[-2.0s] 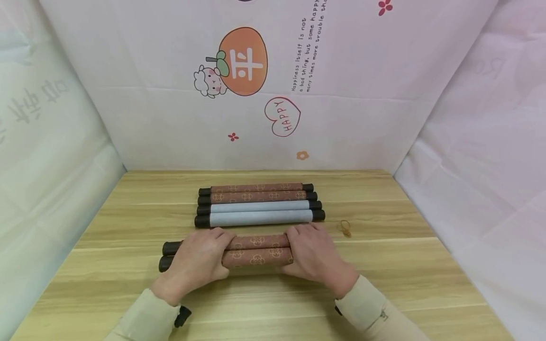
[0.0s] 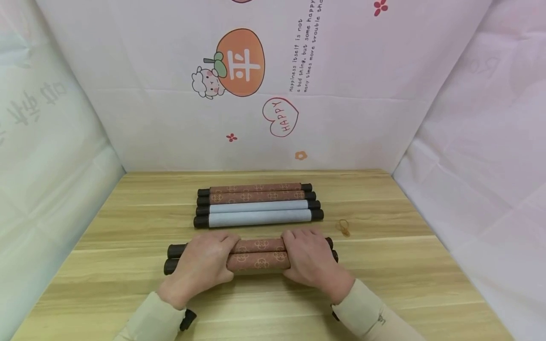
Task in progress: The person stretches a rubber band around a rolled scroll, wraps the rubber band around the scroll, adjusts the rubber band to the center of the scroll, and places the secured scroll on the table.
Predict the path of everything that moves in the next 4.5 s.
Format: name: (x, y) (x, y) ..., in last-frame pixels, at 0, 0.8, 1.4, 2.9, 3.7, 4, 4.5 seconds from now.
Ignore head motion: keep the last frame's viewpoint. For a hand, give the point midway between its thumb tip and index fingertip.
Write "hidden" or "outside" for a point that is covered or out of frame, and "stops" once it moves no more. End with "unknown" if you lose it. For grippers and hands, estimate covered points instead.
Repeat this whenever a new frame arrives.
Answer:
right hand: (292, 256) (284, 258) (293, 257) (281, 266) (274, 266) (284, 260) (294, 258)

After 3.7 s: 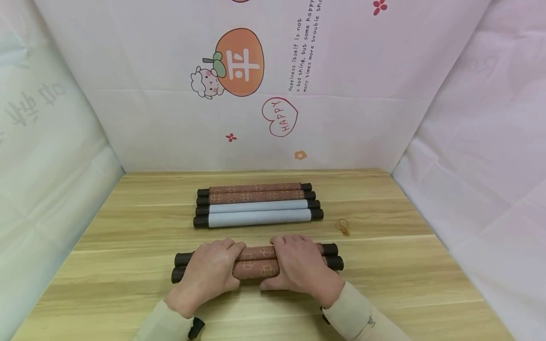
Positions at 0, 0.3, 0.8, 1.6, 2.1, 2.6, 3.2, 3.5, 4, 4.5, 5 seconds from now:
right hand: (274, 266) (284, 260) (294, 258) (296, 258) (291, 261) (285, 264) (279, 267) (277, 267) (286, 257) (288, 259) (284, 259)

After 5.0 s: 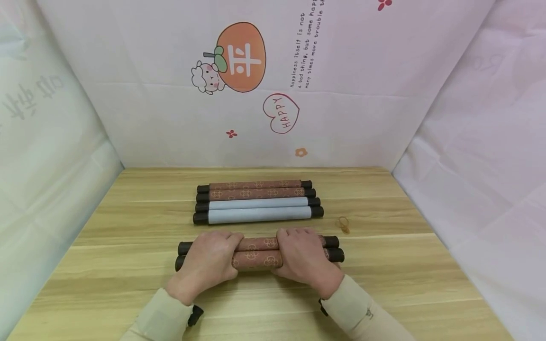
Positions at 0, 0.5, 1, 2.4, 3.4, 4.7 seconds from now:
right hand: (284, 257) (279, 260) (273, 262) (279, 263) (270, 264) (271, 256)

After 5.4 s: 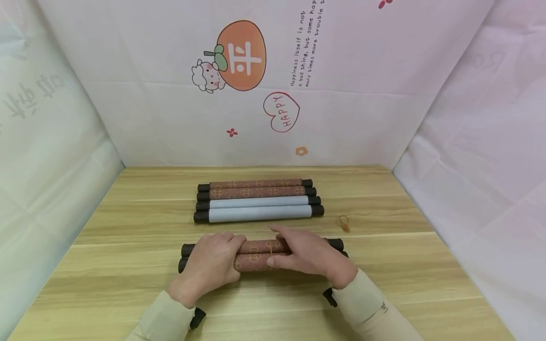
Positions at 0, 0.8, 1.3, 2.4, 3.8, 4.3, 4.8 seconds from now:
brown patterned rolled scroll: (263, 256) (263, 255) (262, 253) (257, 250) (262, 224) (261, 227) (261, 233)
yellow rubber band: (270, 250) (271, 254) (270, 252) (268, 244) (260, 225) (264, 225) (263, 229)
left hand: (244, 256) (244, 254) (244, 254) (242, 246) (249, 255) (264, 262) (265, 265)
right hand: (273, 244) (277, 236) (279, 255) (277, 243) (288, 239) (279, 235) (281, 236)

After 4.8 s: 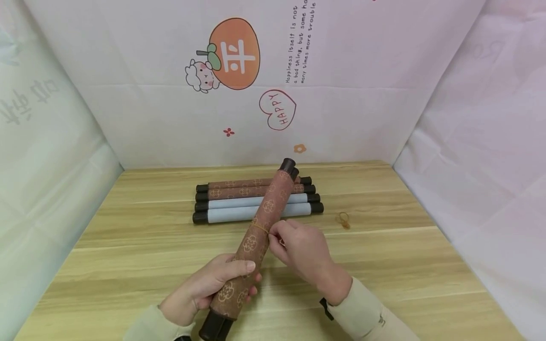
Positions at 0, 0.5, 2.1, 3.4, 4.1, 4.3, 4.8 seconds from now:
brown patterned rolled scroll: (258, 233) (251, 226) hidden (116, 219) (112, 220) (107, 229) (107, 229)
yellow rubber band: (261, 228) (253, 221) hidden (120, 213) stops
left hand: (263, 265) (255, 256) unknown
right hand: (279, 235) (280, 235) (310, 224) stops

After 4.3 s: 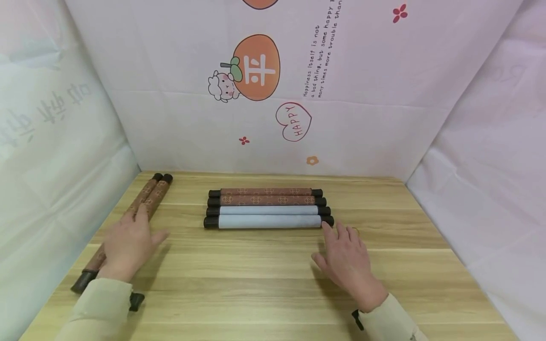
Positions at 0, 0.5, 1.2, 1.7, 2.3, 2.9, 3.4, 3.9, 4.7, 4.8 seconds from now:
yellow rubber band: hidden hidden hidden hidden (354, 234) (353, 234) (350, 235) (348, 231) (292, 240) (284, 245)
left hand: (161, 219) (213, 219) (241, 243) (243, 251) (247, 262) (250, 266) (253, 264) (257, 263) (273, 252) (276, 252)
right hand: (325, 238) (324, 236) (340, 234) (356, 233) (362, 244) (363, 243) (359, 235) (356, 229) (303, 244) (296, 250)

